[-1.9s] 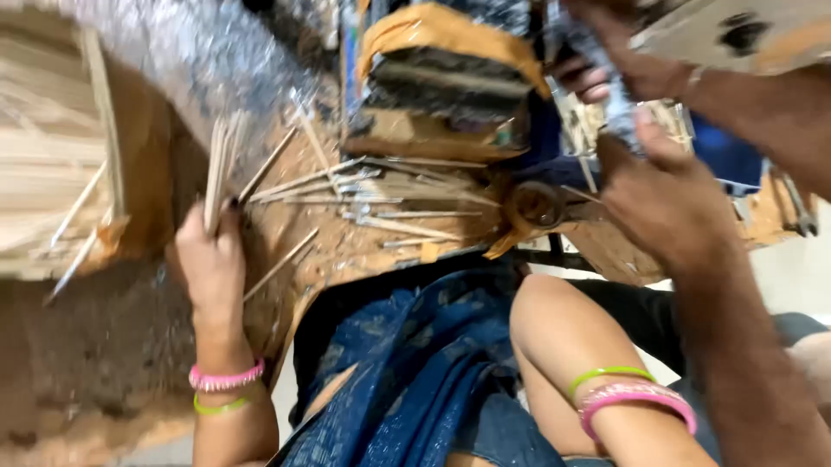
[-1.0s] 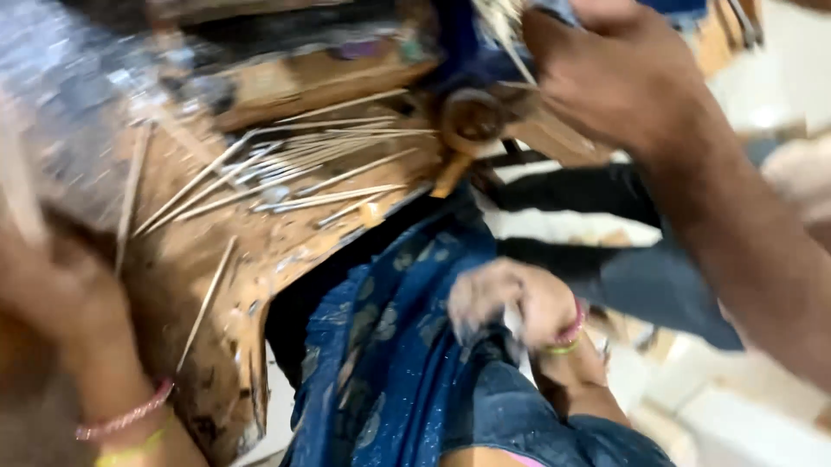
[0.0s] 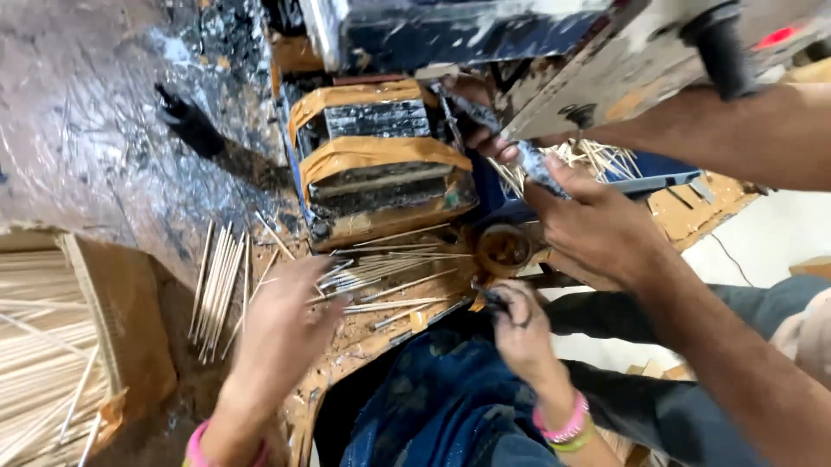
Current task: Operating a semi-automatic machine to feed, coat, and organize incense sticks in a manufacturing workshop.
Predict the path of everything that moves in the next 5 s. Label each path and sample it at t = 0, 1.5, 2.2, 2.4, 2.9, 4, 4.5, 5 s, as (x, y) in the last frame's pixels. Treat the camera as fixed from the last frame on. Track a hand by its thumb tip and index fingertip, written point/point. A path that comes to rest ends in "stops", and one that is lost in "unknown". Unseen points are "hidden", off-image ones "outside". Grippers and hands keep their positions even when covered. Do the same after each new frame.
left hand: (342, 293)/(324, 250) (432, 180)/(408, 109) (430, 164)/(423, 104) (432, 171)/(420, 124) (423, 151)/(421, 119) (471, 116)/(442, 83) (457, 93)/(444, 72) (450, 105)/(438, 56)
right hand: (510, 295)/(504, 279) (490, 150)/(490, 145) (474, 133)/(469, 117) (468, 134)/(469, 121) (477, 147)/(478, 128) (492, 205)/(487, 183) (487, 194)/(480, 171) (467, 122)/(458, 96)

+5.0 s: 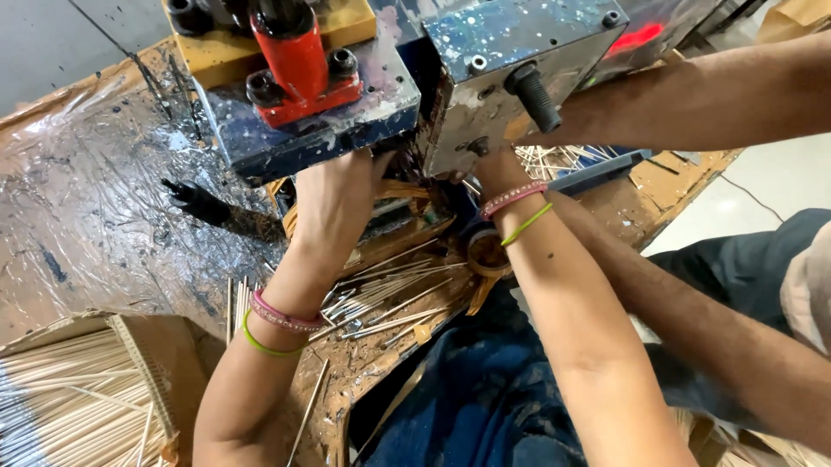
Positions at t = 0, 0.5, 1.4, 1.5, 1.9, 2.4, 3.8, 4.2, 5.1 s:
left hand: (395, 159)/(373, 123) (377, 146)/(371, 164) (395, 161)/(385, 149) (396, 168)/(382, 155) (378, 160)/(367, 142) (384, 135)/(384, 111) (379, 131)/(382, 112) (390, 111)/(391, 102) (385, 151)/(380, 134)
right hand: (425, 157)/(414, 134) (410, 131)/(406, 107) (414, 159)/(414, 144) (413, 159)/(412, 143) (409, 145)/(410, 126) (406, 144)/(407, 124) (407, 116)/(405, 100) (401, 130)/(405, 115) (406, 128)/(390, 104)

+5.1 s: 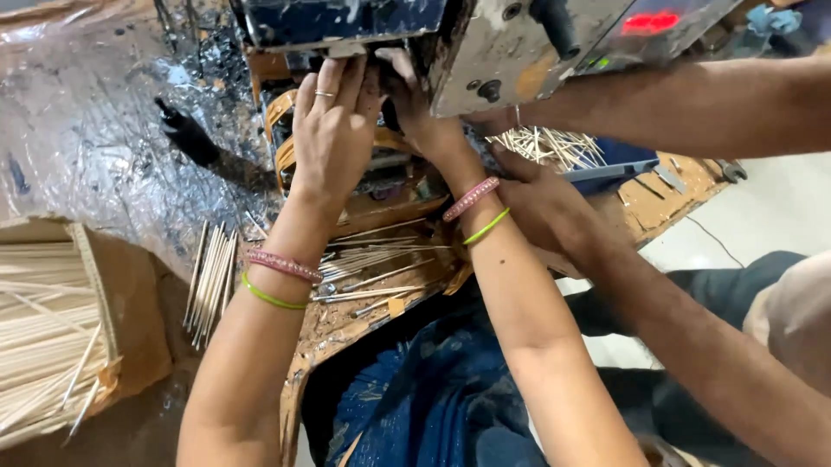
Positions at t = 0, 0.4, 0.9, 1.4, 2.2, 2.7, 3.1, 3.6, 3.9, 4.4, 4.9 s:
left hand: (373, 92)/(371, 71) (368, 85)/(327, 88) (358, 78)/(360, 68) (344, 103)/(361, 66) (375, 61)/(373, 31) (393, 44)/(386, 3) (373, 33)/(373, 28) (371, 47)/(365, 20) (380, 41)/(375, 7) (364, 31)/(371, 3) (375, 128)/(376, 76)
right hand: (399, 76)/(387, 45) (403, 89)/(398, 59) (379, 88)/(381, 56) (383, 92)/(383, 73) (411, 182)/(406, 152) (373, 68)/(380, 38) (382, 70)/(390, 52) (381, 67)/(382, 53) (390, 70)/(391, 61) (386, 89)/(393, 93) (378, 93)/(380, 83)

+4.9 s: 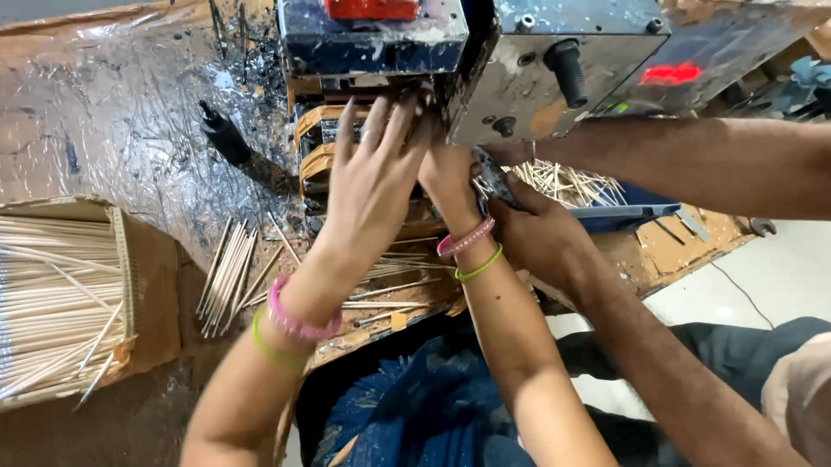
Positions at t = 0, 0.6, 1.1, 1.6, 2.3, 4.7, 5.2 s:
bundle of thin wooden sticks: (227, 275) (227, 275) (227, 275) (227, 275) (176, 279) (136, 325) (175, 310)
black hex key: hidden (371, 307) (336, 325) (489, 284) (553, 276) (581, 295) (581, 295)
left hand: (412, 166)/(418, 120) (308, 334)/(307, 323) (356, 400)/(364, 387) (339, 364)/(337, 351) (225, 294)/(167, 273) (173, 362)/(187, 369) (226, 333)/(227, 317)
right hand: (418, 133)/(422, 124) (381, 314)/(367, 304) (357, 334)/(348, 315) (490, 301)/(478, 281) (548, 289)/(545, 280) (481, 278)/(511, 276) (524, 201)/(594, 169)

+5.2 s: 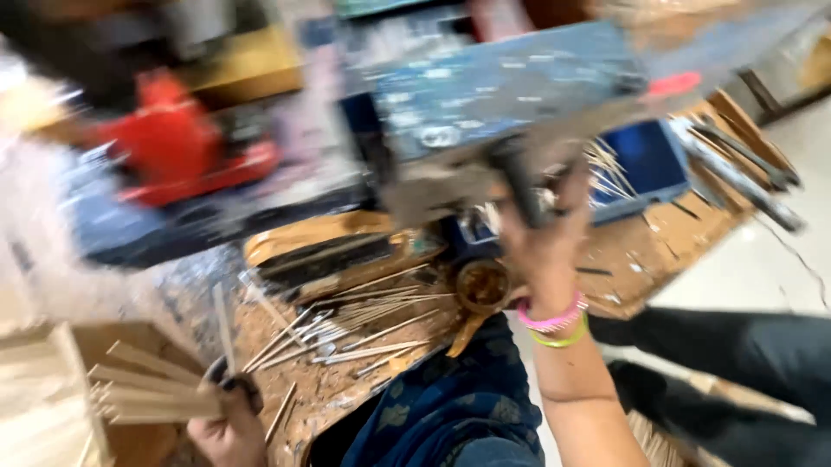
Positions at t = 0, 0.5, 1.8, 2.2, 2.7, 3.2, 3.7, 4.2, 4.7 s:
bundle of thin wooden sticks: (158, 393) (310, 331) (98, 154) (103, 152) (98, 169) (95, 169) (189, 223) (125, 170) (107, 139)
single thin wooden stick: hidden (379, 281) hidden (276, 174) (263, 179) stops
left hand: (226, 383)/(225, 365) (293, 343)/(295, 337) (186, 183)/(189, 208) (188, 185)/(198, 211) (180, 184)/(193, 207) (181, 188)/(190, 217) (198, 195)/(194, 187) (193, 189)/(197, 212) (201, 188)/(189, 214)
right hand: (505, 195)/(573, 153) (415, 268)/(406, 252) (353, 187)/(351, 164) (345, 171)/(332, 161) (342, 177)/(322, 163) (360, 182)/(361, 183) (372, 183)/(378, 181) (349, 181)/(335, 157) (347, 182)/(331, 159)

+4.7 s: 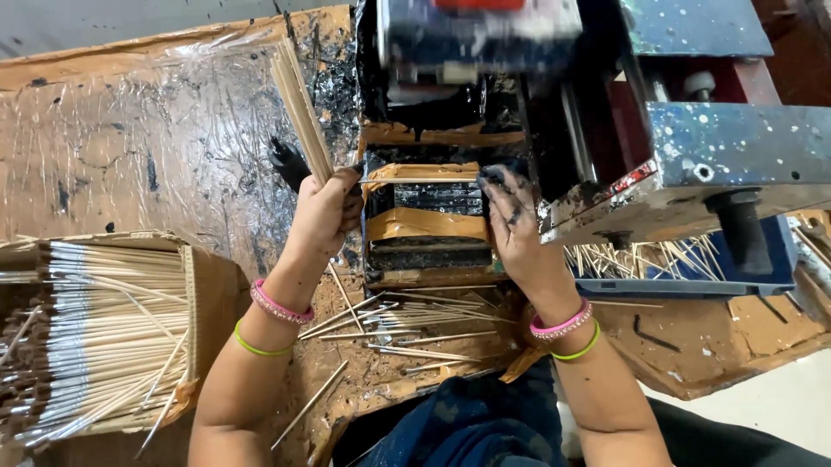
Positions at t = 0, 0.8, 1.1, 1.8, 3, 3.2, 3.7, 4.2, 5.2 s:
bundle of thin wooden sticks: (304, 114) (293, 131) (227, 231) (280, 119) (257, 275) (416, 308) (298, 92) (298, 93) (321, 171)
single thin wooden stick: hidden hidden hidden (405, 163) (602, 247) (596, 252) (596, 252) hidden hidden
single thin wooden stick: hidden hidden hidden hidden (356, 237) (465, 281) (406, 158) (408, 178) (412, 217)
left hand: (353, 173)/(339, 194) (335, 173)/(344, 182) (271, 233)/(277, 228) (329, 160)/(329, 189) (324, 267)/(331, 262) (381, 291)/(384, 279) (343, 144)/(341, 166) (341, 138)/(336, 168) (338, 217)/(332, 232)
right hand: (492, 203)/(486, 180) (494, 197)/(501, 187) (544, 315)/(534, 301) (479, 192)/(459, 166) (609, 288)/(622, 270) (525, 286)/(533, 252) (486, 196)/(473, 166) (485, 186)/(481, 157) (490, 232)/(481, 212)

